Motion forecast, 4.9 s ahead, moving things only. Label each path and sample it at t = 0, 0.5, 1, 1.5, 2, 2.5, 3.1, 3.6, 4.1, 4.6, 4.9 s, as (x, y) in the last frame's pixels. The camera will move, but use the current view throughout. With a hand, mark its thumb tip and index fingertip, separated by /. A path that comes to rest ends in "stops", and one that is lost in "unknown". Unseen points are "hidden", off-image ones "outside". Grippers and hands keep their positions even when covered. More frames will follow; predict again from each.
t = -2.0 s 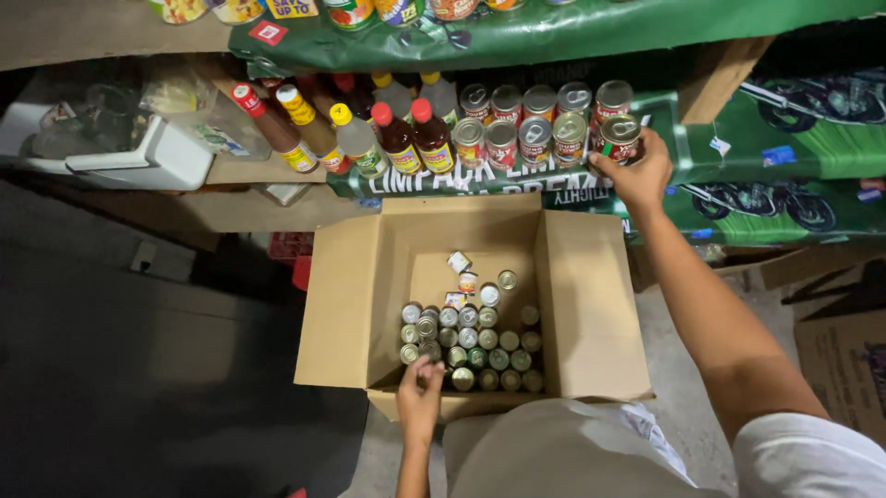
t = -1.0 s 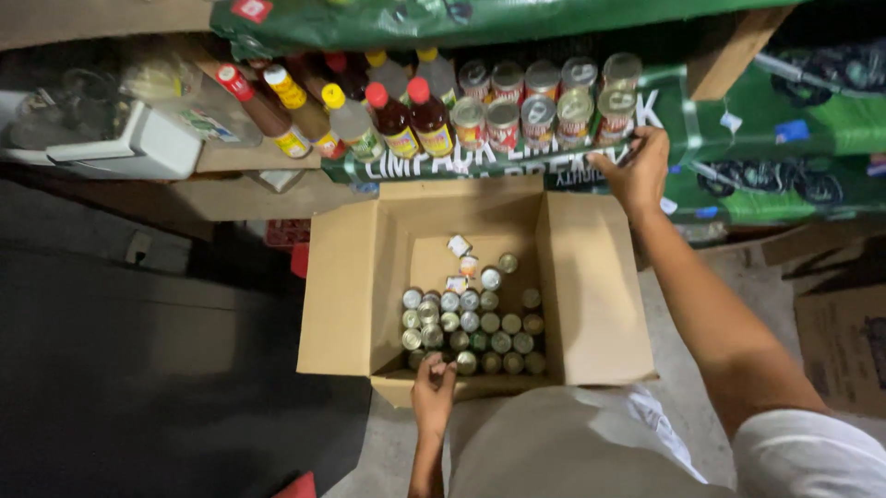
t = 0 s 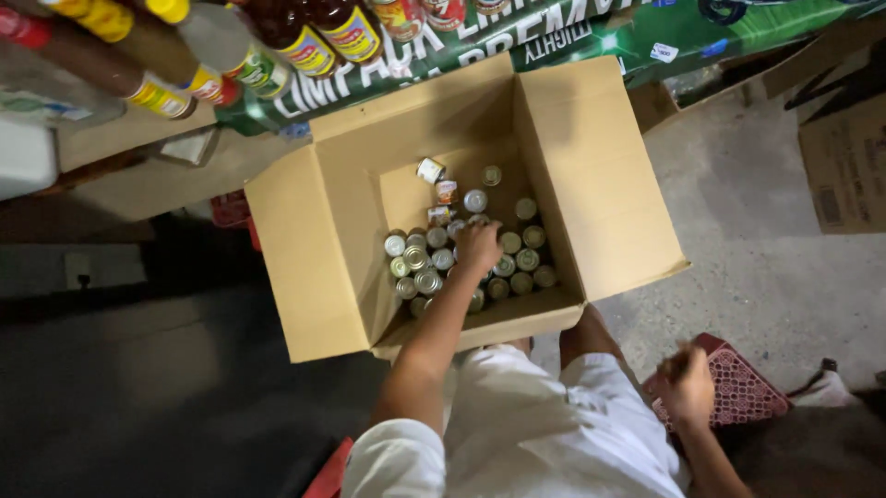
red and green labelled pull-tab can: (526, 209) (520, 214) (514, 219) (507, 226) (567, 239) (670, 10) outside outside hidden hidden hidden
left hand: (498, 241)/(499, 223) (517, 217)/(520, 204) (516, 214)/(516, 210) (509, 239)/(501, 206) (566, 263)/(566, 211) (553, 265)/(536, 235) (519, 311)/(498, 292) (511, 315)/(492, 298) (517, 300)/(501, 280) (509, 264)/(500, 251) (517, 255)/(513, 247)
right hand: (664, 363)/(683, 346) (653, 397)/(674, 380) (650, 390)/(674, 381) (631, 275)/(643, 256) (567, 259)/(581, 210) (632, 57)/outside outside outside (667, 174)/(680, 157) (670, 345)/(687, 336) (655, 388)/(666, 380)

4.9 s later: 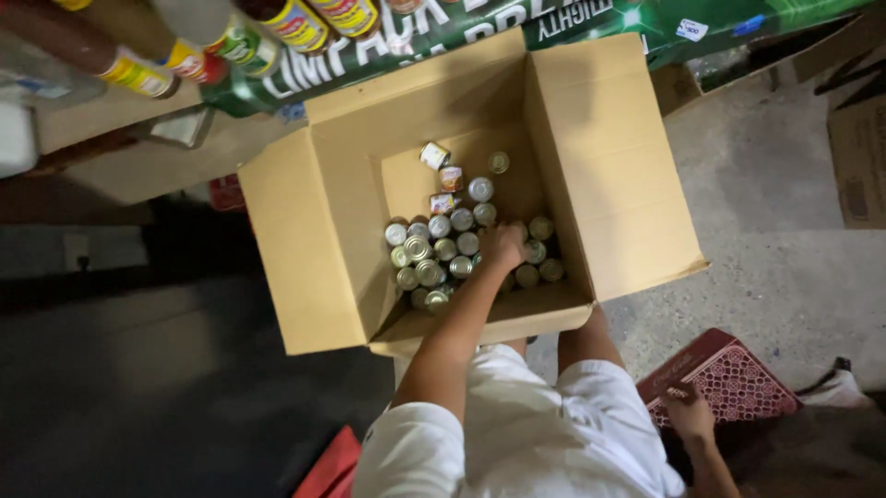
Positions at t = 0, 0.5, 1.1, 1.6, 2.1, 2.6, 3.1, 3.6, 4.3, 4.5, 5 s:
white labelled can with green lid: hidden hidden hidden hidden (522, 242) (552, 283) (654, 22) outside outside stops
left hand: (522, 245)/(518, 236) (537, 236)/(543, 217) (539, 240)/(538, 222) (528, 256)/(525, 239) (521, 250)/(488, 221) (530, 318)/(560, 261) (546, 260)/(531, 194) (509, 284)/(482, 253) (468, 81)/(392, 65) outside outside
right hand: (661, 389)/(673, 381) (634, 391)/(641, 385) (628, 387)/(634, 383) (636, 388)/(642, 385) (693, 275)/(697, 270) (580, 302)/(548, 247) (621, 79)/(651, 3) outside (646, 3)/outside (652, 135)/(679, 115) (663, 203)/(692, 189)

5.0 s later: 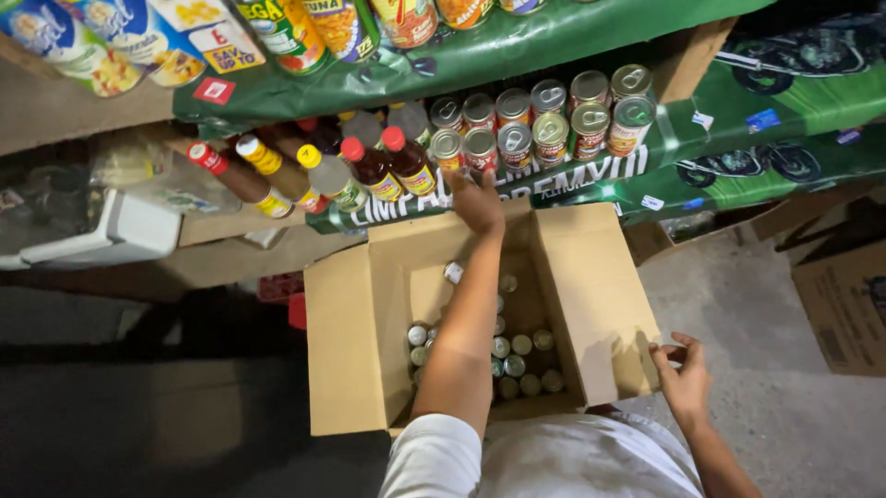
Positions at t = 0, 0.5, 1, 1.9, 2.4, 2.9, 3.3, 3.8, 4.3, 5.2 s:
yellow and orange labelled can: (447, 151) (452, 138) (449, 122) (452, 125) (452, 125) (452, 125) (452, 125) (452, 125) (452, 125) hidden
red labelled can: (480, 151) (484, 138) (481, 118) (483, 121) (483, 121) (483, 121) (483, 121) (483, 121) (483, 121) hidden
dark labelled can with silver pull-tab lid: (515, 145) (515, 145) (515, 145) (517, 145) (513, 116) (525, 109) (525, 109) (525, 109) (525, 109) hidden
can with gold pull-tab lid: (551, 138) (551, 138) (551, 138) (552, 137) (548, 108) (558, 101) (558, 101) (558, 101) (558, 101) hidden
red and green labelled pull-tab can: (588, 130) (588, 130) (588, 130) (588, 130) (588, 130) (588, 130) (595, 128) (587, 112) (578, 93) hidden
white labelled can with green lid: (630, 126) (630, 126) (630, 126) (630, 126) (630, 126) (630, 126) (638, 124) (626, 105) (615, 86) hidden
left hand: (491, 169)/(452, 168) (495, 156)/(445, 159) (490, 136)/(444, 138) (560, 156)/(505, 156) (547, 125)/(495, 122) (616, 170)/(553, 150) (653, 139)/(569, 138) (642, 123)/(567, 127) (634, 94)/(563, 106) (438, 399)/(416, 390)
right hand: (654, 346)/(676, 336) (660, 355)/(682, 346) (671, 369)/(694, 363) (676, 360)/(690, 353) (689, 356)/(701, 352) (685, 349)/(697, 343) (706, 349)/(713, 348) (720, 338)/(722, 338) (739, 342)/(739, 345) (623, 323)/(626, 319)

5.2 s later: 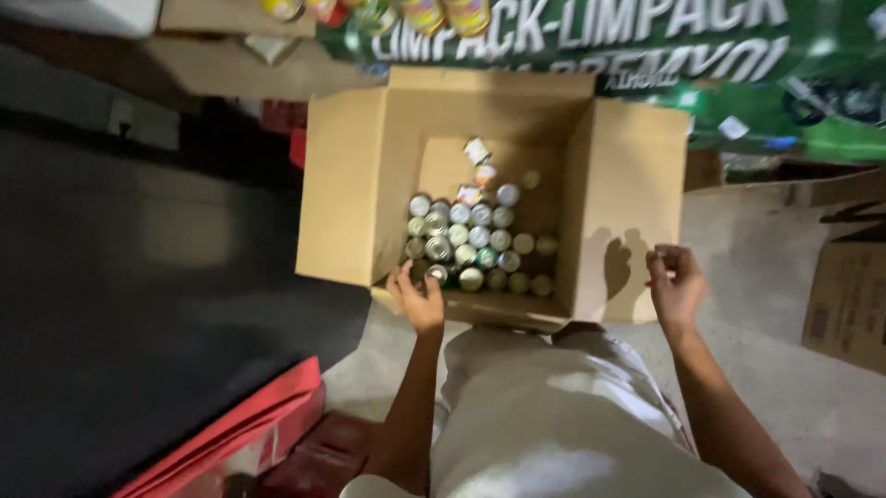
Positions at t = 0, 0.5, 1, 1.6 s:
green labelled can: (438, 250) (435, 255) (434, 259) (474, 216)
left hand: (430, 274)/(410, 259) (441, 240)/(427, 228) (448, 242)/(432, 231) (448, 225)/(447, 214)
right hand: (653, 255)/(658, 251) (526, 290)/(526, 279) (535, 315)/(541, 308) (536, 242)/(537, 230)

